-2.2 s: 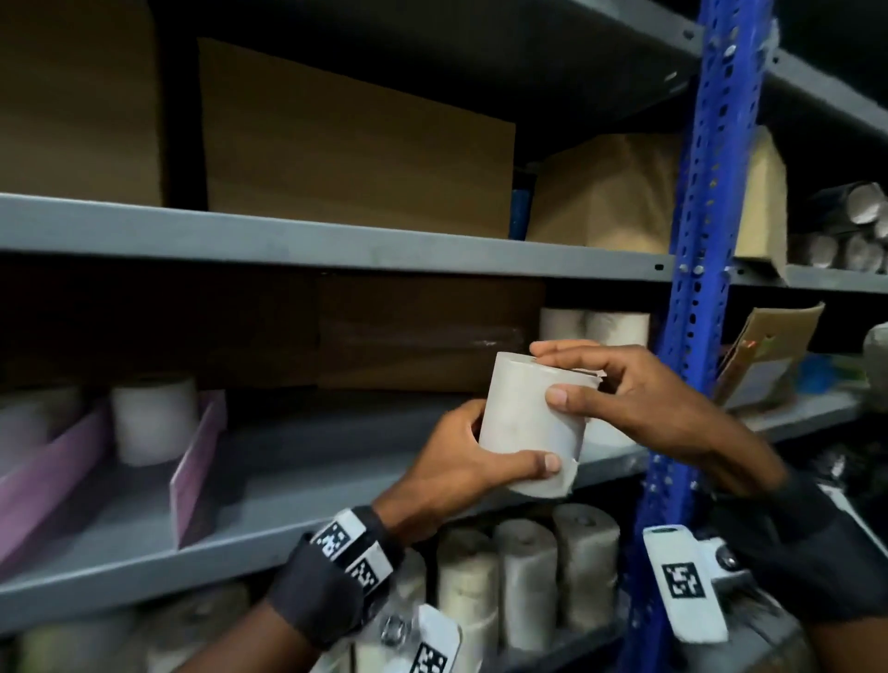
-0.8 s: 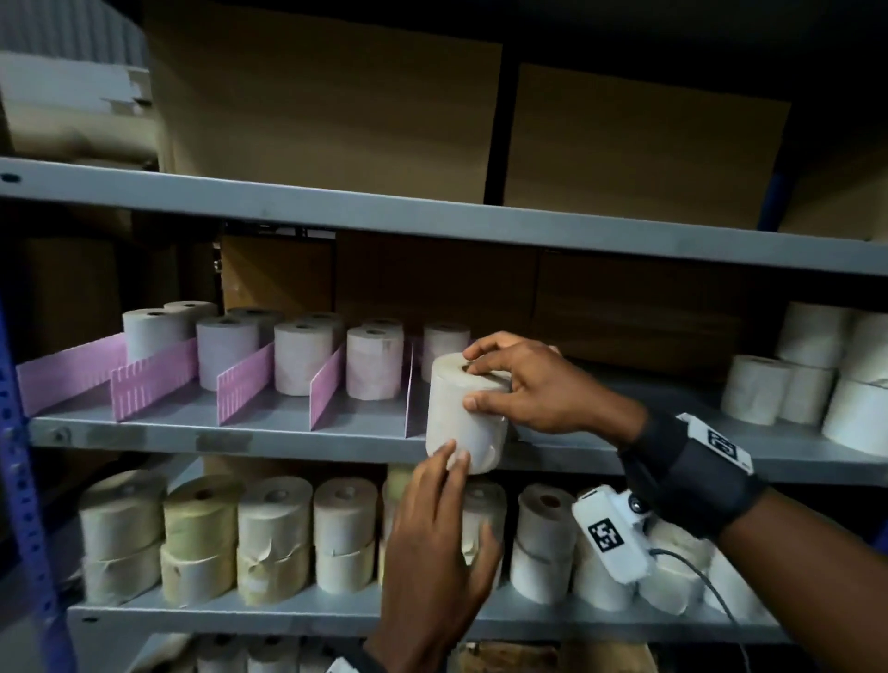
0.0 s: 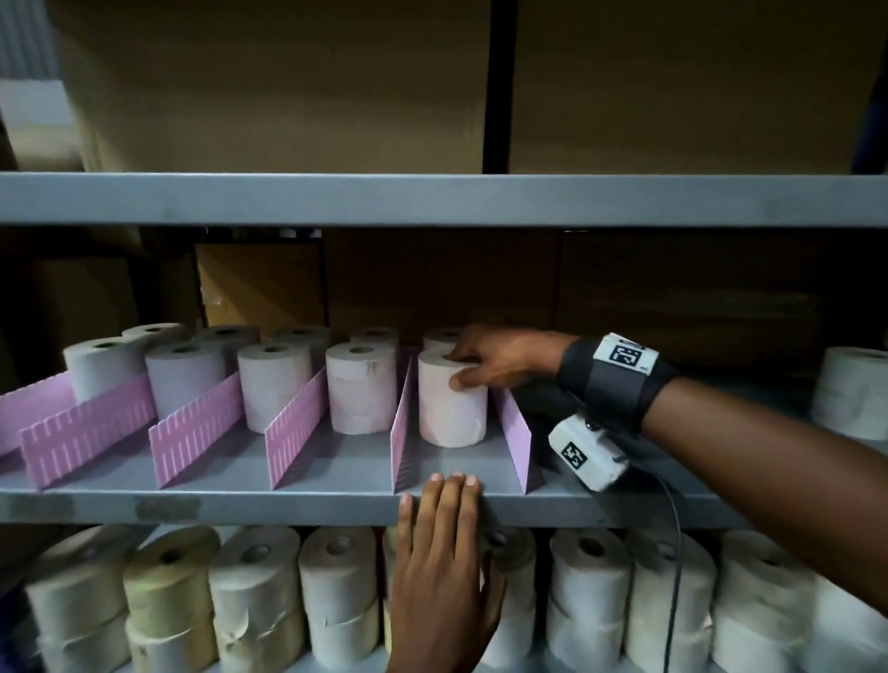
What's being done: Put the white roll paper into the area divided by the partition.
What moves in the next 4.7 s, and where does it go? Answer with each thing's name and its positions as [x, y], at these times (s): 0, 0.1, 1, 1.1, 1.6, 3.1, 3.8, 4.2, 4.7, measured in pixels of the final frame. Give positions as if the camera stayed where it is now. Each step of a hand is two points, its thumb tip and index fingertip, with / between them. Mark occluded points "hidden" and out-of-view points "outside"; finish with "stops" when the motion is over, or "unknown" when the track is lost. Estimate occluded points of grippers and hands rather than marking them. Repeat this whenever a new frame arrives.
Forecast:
white paper roll: [852, 393] [852, 393] [852, 393] [852, 393] [852, 393] [865, 390] outside outside outside
left hand: [490, 578]/[465, 496] [488, 576]/[467, 493] [489, 605]/[473, 488] [491, 615]/[475, 497] outside/[692, 621] [855, 407]/[825, 400] outside outside outside/[707, 559]
right hand: [451, 383]/[460, 371] [452, 380]/[458, 370] [466, 373]/[468, 352] [479, 384]/[477, 348] [716, 519]/[702, 472] [863, 374]/[860, 348] outside outside outside/[795, 576]

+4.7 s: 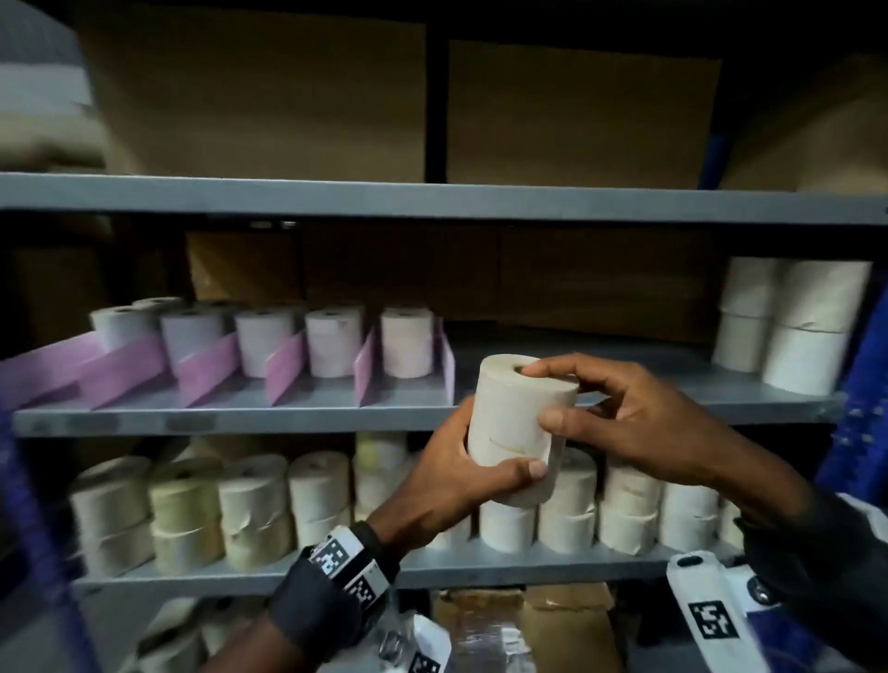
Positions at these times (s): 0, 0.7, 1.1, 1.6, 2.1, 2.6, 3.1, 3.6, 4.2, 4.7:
white paper roll: [519, 427] outside outside outside [30, 374] [74, 357] [72, 357] [79, 355] stops
left hand: [541, 466]/[520, 392] outside/[10, 489] outside [10, 557]/[9, 471] [70, 498]/[57, 427] [80, 490]/[76, 428] [66, 495]/[67, 424] outside [232, 589]/[269, 523] [676, 509]/[674, 509]
right hand: [552, 418]/[527, 369] outside outside outside outside/[35, 332] [48, 342]/[82, 334] [47, 343]/[85, 337] outside/[36, 391] [345, 553]/[386, 515] [751, 472]/[759, 456]

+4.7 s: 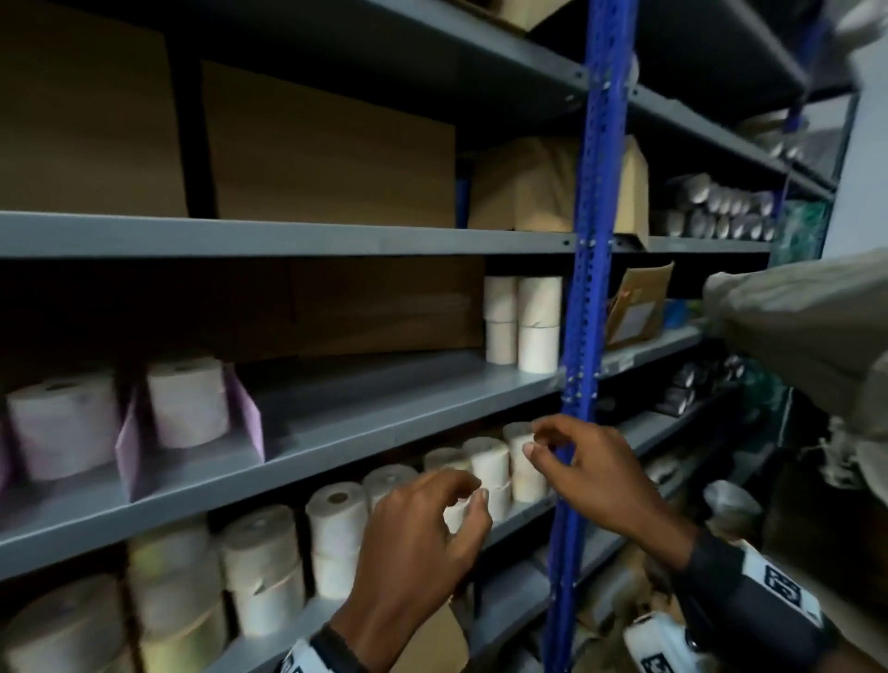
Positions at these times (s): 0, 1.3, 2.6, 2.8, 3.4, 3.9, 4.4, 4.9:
white paper roll: [540, 301] [536, 305] [506, 395] [453, 443] outside outside outside outside
left hand: [486, 498]/[484, 498] [535, 314]/[523, 325] [533, 438]/[489, 381] [485, 491]/[429, 426] outside outside outside outside
right hand: [525, 448]/[527, 433] [523, 288]/[536, 280] [522, 380]/[499, 354] [481, 426]/[446, 388] outside unknown

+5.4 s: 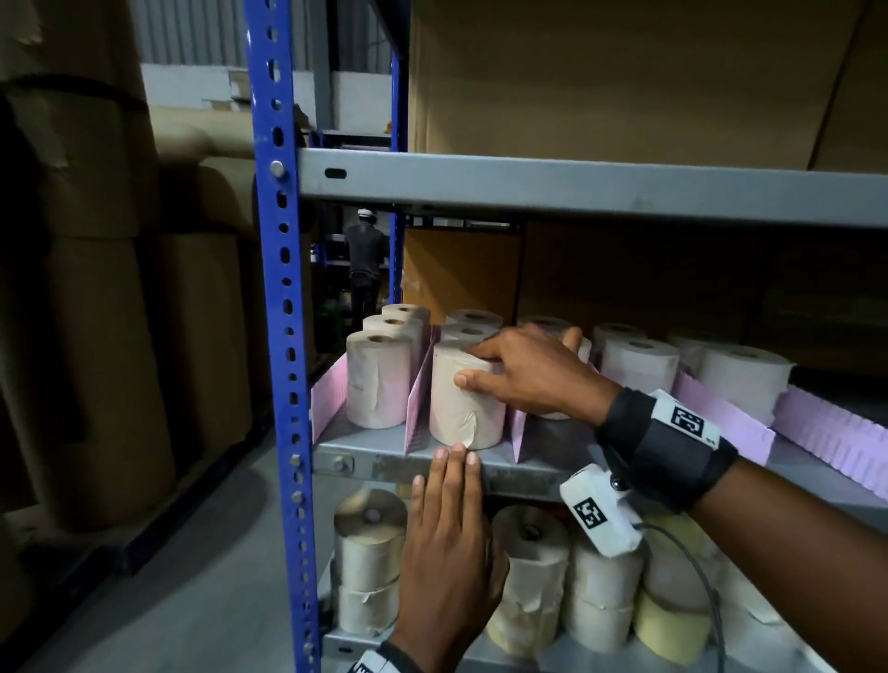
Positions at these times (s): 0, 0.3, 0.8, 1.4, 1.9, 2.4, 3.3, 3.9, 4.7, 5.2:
white paper roll: outside outside outside outside outside outside outside outside outside [844, 648]
left hand: [496, 551]/[469, 468] [485, 553]/[467, 459] outside/[609, 660] outside outside outside outside outside outside outside/[819, 596]
right hand: [455, 375]/[464, 348] [471, 377]/[472, 347] outside/[724, 617] outside outside outside outside outside outside outside/[860, 572]

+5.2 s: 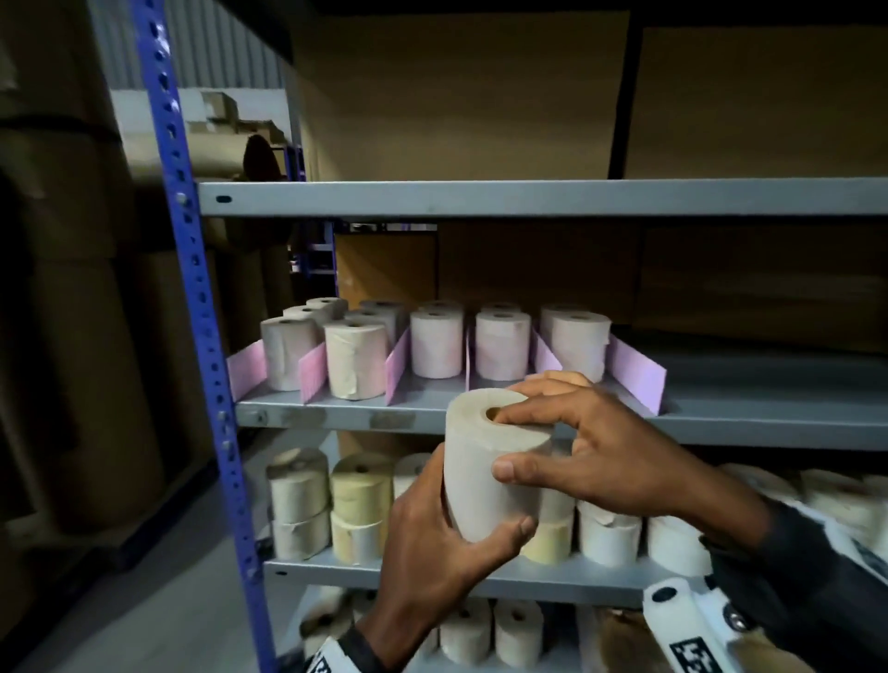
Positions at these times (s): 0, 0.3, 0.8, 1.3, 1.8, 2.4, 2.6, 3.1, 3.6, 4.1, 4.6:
white paper roll: [495, 465] [419, 433] [417, 385] [429, 367] [430, 362] stops
left hand: [529, 516]/[484, 438] [441, 492]/[386, 424] [456, 524]/[436, 459] [460, 470]/[434, 415] [455, 492]/[431, 426] [432, 516]/[415, 448] [468, 549]/[454, 484] [729, 527]/[722, 499] outside outside outside
right hand: [504, 474]/[487, 414] [403, 434]/[409, 382] [395, 368]/[412, 345] [408, 346]/[425, 328] [414, 343]/[427, 326] [452, 375]/[456, 349] [520, 467]/[520, 434] [842, 519]/[835, 487] outside outside outside

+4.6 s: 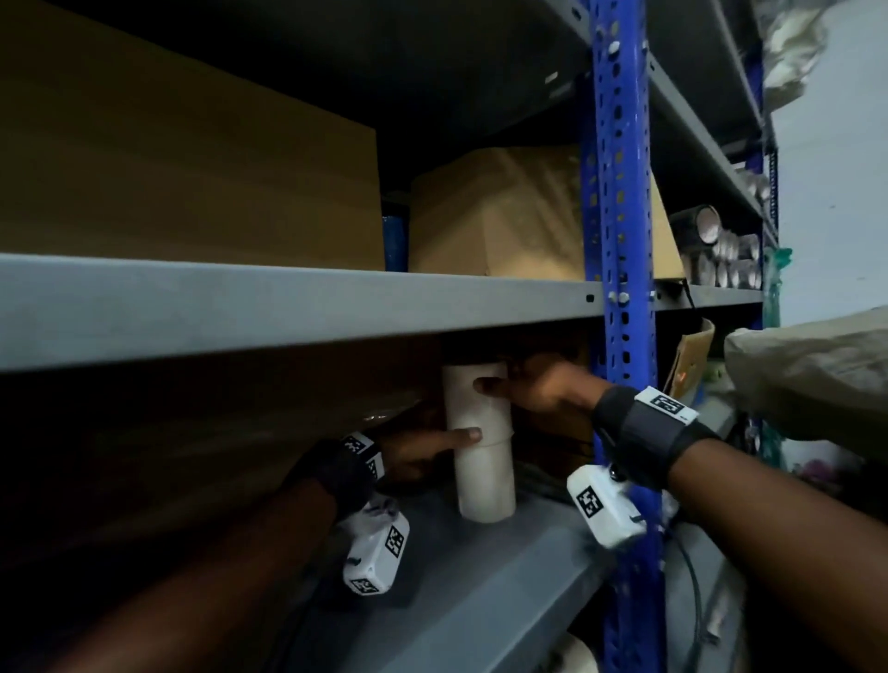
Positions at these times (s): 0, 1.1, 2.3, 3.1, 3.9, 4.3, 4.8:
white paper roll: [477, 402] [503, 465] hidden hidden hidden hidden hidden
left hand: [476, 435]/[484, 420] [532, 573]/[492, 458] unknown
right hand: [477, 382]/[491, 362] [536, 472]/[512, 394] unknown

